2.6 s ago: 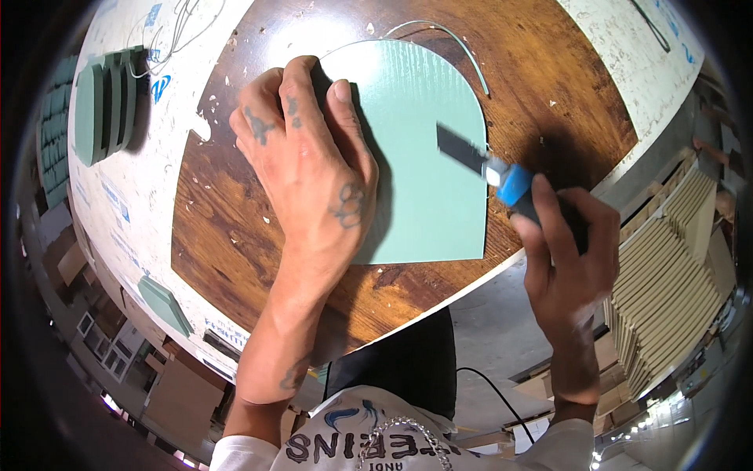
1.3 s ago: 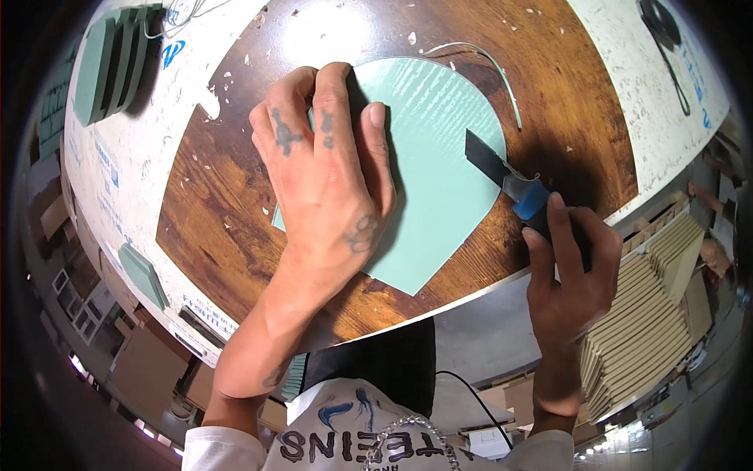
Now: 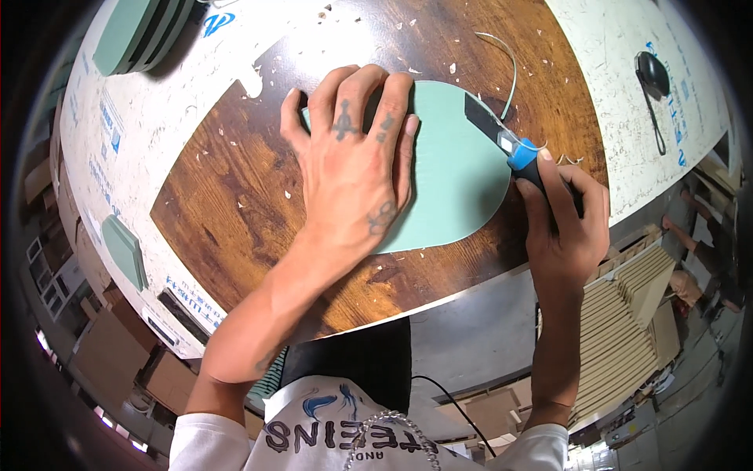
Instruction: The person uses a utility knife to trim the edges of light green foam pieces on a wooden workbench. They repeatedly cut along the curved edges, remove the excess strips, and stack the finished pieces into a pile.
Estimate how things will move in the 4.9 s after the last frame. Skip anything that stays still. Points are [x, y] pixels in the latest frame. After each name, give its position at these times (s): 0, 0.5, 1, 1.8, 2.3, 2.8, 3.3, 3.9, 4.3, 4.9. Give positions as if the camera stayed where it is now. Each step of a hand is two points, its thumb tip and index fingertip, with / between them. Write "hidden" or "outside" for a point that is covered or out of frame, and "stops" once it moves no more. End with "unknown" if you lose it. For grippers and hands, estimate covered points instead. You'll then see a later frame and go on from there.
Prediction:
blue and black utility knife: [522, 155] [519, 213] [521, 195] [517, 182] [465, 72] [469, 74] [448, 51] outside [552, 180] [558, 229]
light green arch-shaped piece: [412, 167] [408, 155] [408, 153] [409, 152] [419, 153] [412, 139] [422, 145] [426, 157] [431, 155] [414, 141]
curved green trim strip: [513, 61] [513, 61] [513, 61] [513, 61] [487, 51] [475, 11] [475, 11] hidden hidden hidden
left hand: [409, 120]/[417, 81] [404, 118]/[381, 67] [415, 101]/[392, 65] [374, 92]/[351, 79] [367, 98]/[360, 74] [358, 89]/[344, 77] [369, 98]/[355, 81] [386, 100]/[370, 73] [399, 93]/[376, 55] [358, 7]/[346, 2]
right hand: [523, 191]/[541, 157] [512, 243]/[533, 216] [522, 220]/[536, 191] [517, 211]/[536, 178] [485, 101]/[489, 69] [487, 92]/[487, 57] [469, 70]/[466, 39] outside [579, 157]/[534, 170] [532, 222]/[532, 226]

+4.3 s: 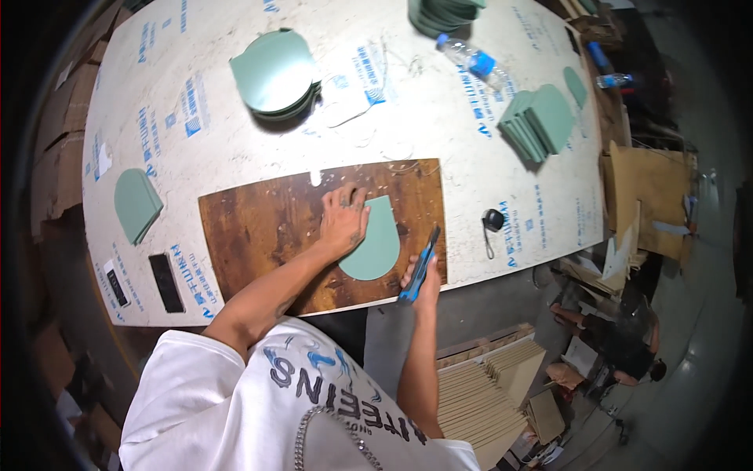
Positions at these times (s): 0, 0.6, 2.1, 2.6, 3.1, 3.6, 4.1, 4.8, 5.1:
blue and black utility knife: [421, 264] [422, 291] [459, 431] [459, 452] [462, 463] outside [449, 400] [434, 398] [371, 415]
light green arch-shaped piece: [367, 239] [361, 230] [292, 366] [281, 400] [278, 421] [295, 436] [284, 354] [288, 323] [283, 266]
left hand: [368, 209]/[366, 188] [368, 158]/[363, 148] [191, 391]/[210, 338] [186, 434]/[188, 364] [202, 459]/[192, 380] [220, 463]/[219, 392] [140, 363]/[191, 343] [155, 327]/[188, 272] [231, 252]/[272, 265]
right hand: [437, 255]/[414, 258] [408, 284]/[407, 287] [398, 436]/[409, 391] [393, 455]/[394, 436] [378, 467]/[383, 436] outside/[380, 454] [418, 403]/[383, 356] [378, 432]/[368, 334] [319, 422]/[304, 388]

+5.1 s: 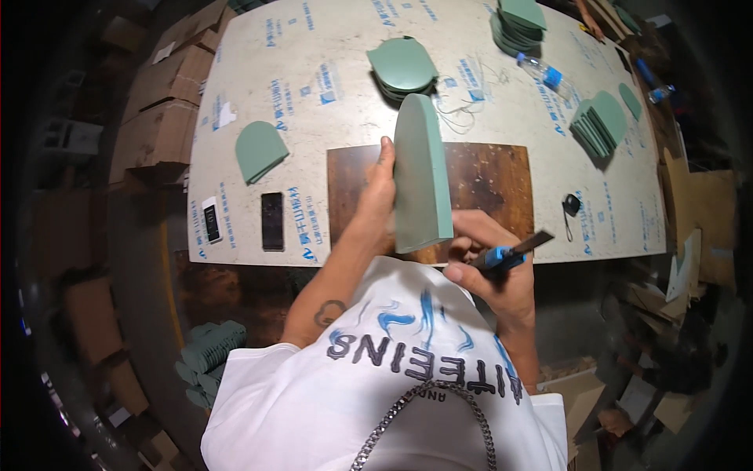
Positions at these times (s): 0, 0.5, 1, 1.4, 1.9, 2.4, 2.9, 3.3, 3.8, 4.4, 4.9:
blue and black utility knife: [500, 256] [496, 242] [488, 254] [496, 257] [495, 255] [496, 257] [535, 258] [527, 259] [551, 306] [553, 269] [547, 225]
light green arch-shaped piece: [421, 174] [343, 212] [348, 224] [358, 226] [361, 225] [363, 237] [439, 241] [454, 259] [398, 243] [383, 239] [467, 196]
left hand: [393, 139]/[419, 160] [373, 117]/[399, 167] [385, 115]/[408, 174] [377, 111]/[418, 177] [386, 109]/[444, 183] [394, 115]/[472, 185] [396, 266]/[442, 200] [436, 299]/[471, 217] [382, 168]/[385, 187] [297, 136]/[375, 126] [334, 129]/[363, 124]
right hand: [447, 273]/[446, 221] [460, 249]/[447, 232] [449, 276]/[441, 244] [465, 277]/[453, 246] [460, 279]/[450, 251] [461, 280]/[448, 255] [513, 263]/[501, 241] [506, 262]/[496, 233] [507, 303]/[510, 267] [518, 278]/[507, 251] [529, 222]/[520, 217]

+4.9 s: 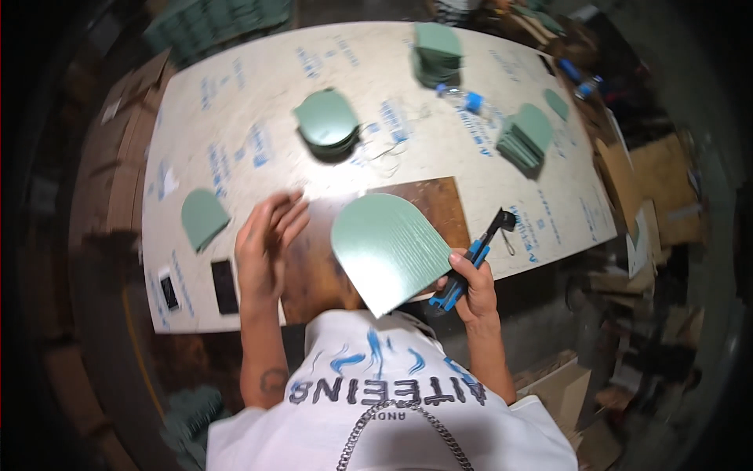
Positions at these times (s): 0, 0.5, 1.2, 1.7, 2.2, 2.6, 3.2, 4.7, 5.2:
blue and black utility knife: [473, 256] [554, 166] [459, 239] [464, 358] [402, 396] [392, 398] [383, 379] [377, 332] [351, 341]
light green arch-shaped piece: [387, 250] [538, 126] [534, 122] [534, 122] [534, 122] [534, 122] [534, 122] hidden hidden
light green arch-shaped piece: [326, 117] [326, 117] [326, 117] [336, 119] [317, 112] [298, 104] [335, 261] [338, 296] [338, 296]
left hand: [261, 206]/[286, 196] [294, 226]/[301, 227] [306, 168]/[311, 178] [328, 138]/[326, 143] [313, 122]/[313, 119] [294, 114]/[295, 104] [349, 225]/[346, 235] [358, 290]/[360, 267] [357, 290]/[360, 267]
right hand: [454, 257]/[446, 254] [552, 153]/[550, 156] [448, 233]/[443, 238] [466, 342]/[461, 341] [408, 384]/[402, 383] [401, 389]/[393, 385] [390, 371]/[391, 369] [370, 330]/[372, 329] [345, 348]/[353, 349]

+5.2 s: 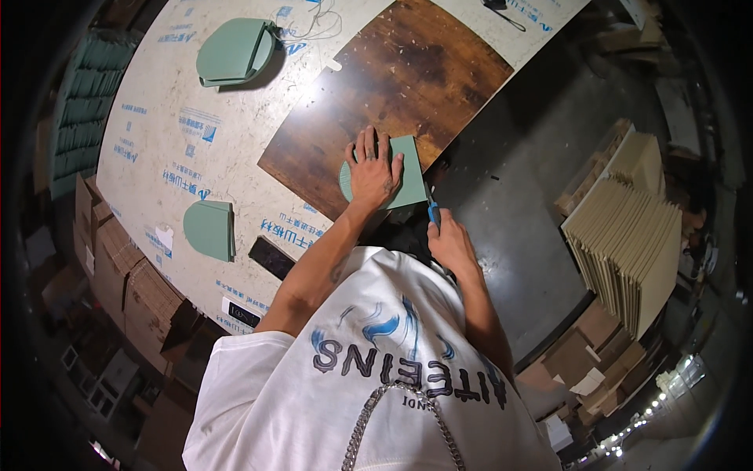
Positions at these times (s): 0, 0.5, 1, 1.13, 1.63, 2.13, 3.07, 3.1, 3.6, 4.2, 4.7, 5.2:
blue and black utility knife: [433, 211] [434, 218] [433, 218] [431, 215] [428, 218] [439, 215] [473, 174] [472, 178] [443, 208] [441, 207] [441, 210] [435, 207]
light green arch-shaped piece: [385, 174] [385, 174] [383, 176] [384, 175] [383, 173] [381, 172] [399, 129] [404, 123] [403, 152] stops
left hand: [399, 156]/[384, 131] [400, 156]/[385, 134] [400, 157]/[390, 136] [398, 155]/[390, 134] [396, 153]/[386, 133] [396, 154]/[385, 133] [383, 135]/[384, 125] [389, 139]/[391, 126] [402, 156]/[398, 131] [401, 149]/[393, 123] unknown
right hand: [433, 222]/[440, 217] [431, 230]/[444, 227] [428, 228]/[441, 228] [426, 225]/[439, 225] [424, 229]/[436, 229] [423, 212]/[426, 204] [457, 165]/[462, 159] [458, 170]/[462, 164] [437, 213]/[443, 206] [439, 212]/[446, 209] [435, 214]/[444, 216] [428, 210]/[438, 213]

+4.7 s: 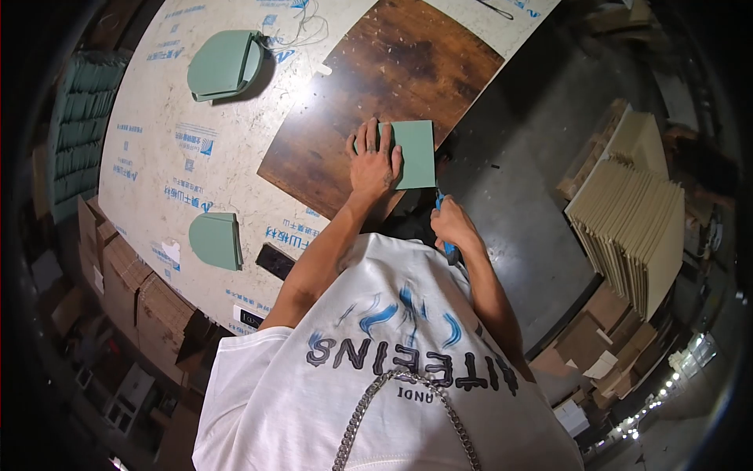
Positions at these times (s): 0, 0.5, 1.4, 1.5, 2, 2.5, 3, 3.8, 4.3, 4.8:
blue and black utility knife: [441, 205] [436, 202] [428, 189] [424, 191] [452, 212] [465, 249] [468, 256] [493, 206] [465, 160] [460, 163]
light green arch-shaped piece: [397, 154] [396, 156] [390, 141] [389, 142] [405, 137] [380, 139] [362, 132] [371, 134] [384, 110] [395, 110]
right hand: [435, 209]/[444, 210] [429, 206]/[439, 207] [417, 187]/[417, 180] [413, 192]/[414, 186] [446, 212]/[440, 214] [453, 260]/[465, 256] [464, 271]/[467, 274] [495, 207]/[485, 213] [469, 182]/[474, 159] [464, 183]/[470, 163]

